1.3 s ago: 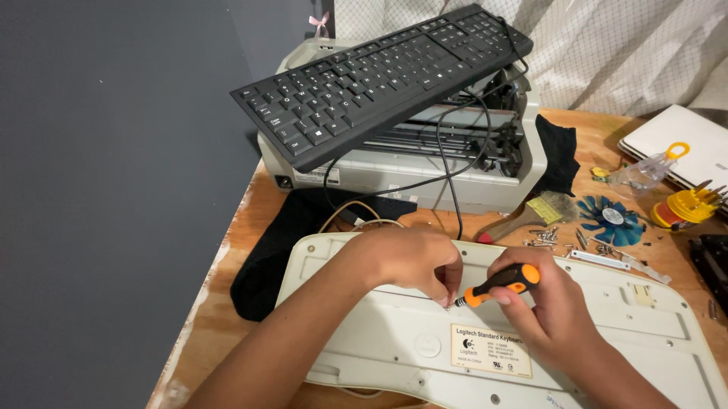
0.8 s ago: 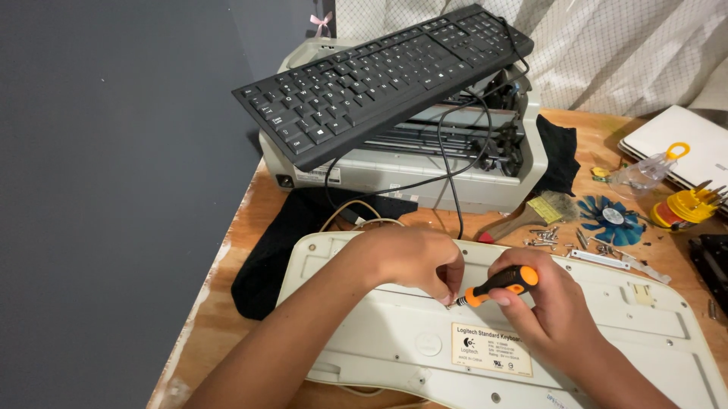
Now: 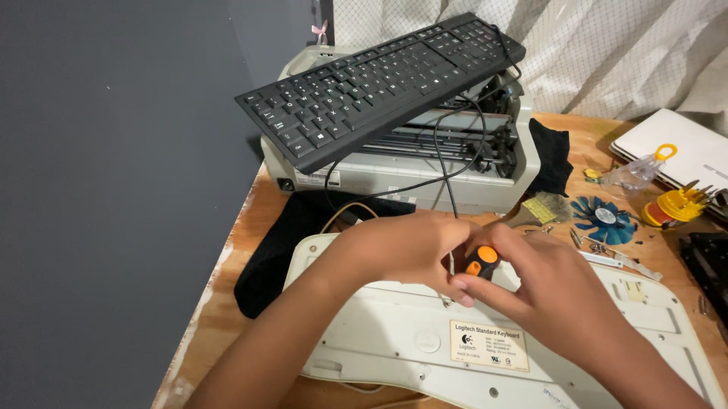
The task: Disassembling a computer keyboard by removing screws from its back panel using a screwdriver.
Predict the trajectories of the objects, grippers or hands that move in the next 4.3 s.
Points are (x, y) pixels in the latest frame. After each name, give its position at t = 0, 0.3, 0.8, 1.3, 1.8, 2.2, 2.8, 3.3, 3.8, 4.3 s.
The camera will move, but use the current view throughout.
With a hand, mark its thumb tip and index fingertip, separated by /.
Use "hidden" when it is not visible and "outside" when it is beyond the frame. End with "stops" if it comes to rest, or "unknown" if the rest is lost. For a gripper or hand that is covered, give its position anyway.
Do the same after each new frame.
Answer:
orange and black screwdriver: (479, 264) (477, 271) stops
right hand: (463, 287)/(477, 257) (506, 283)/(465, 248) (489, 298)/(472, 257) (496, 287)/(476, 253) stops

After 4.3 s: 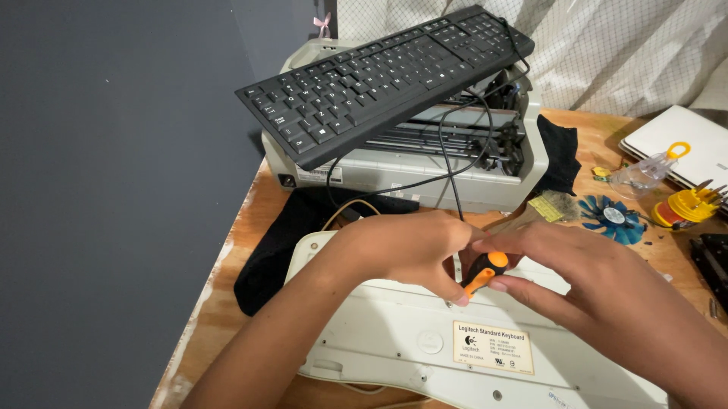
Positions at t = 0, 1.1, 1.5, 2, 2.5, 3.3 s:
orange and black screwdriver: (485, 273) (488, 277) (485, 276) (498, 288) (512, 283) (466, 278)
left hand: (461, 302)/(469, 280) (460, 308)/(468, 289) (468, 312)/(463, 284) (424, 299)/(434, 300) (443, 306)/(440, 304) (457, 303)/(458, 288)
right hand: (501, 290)/(481, 257) (487, 290)/(499, 276) (506, 291)/(486, 265) (484, 305)/(491, 277) (496, 297)/(514, 267) (492, 287)/(458, 253)

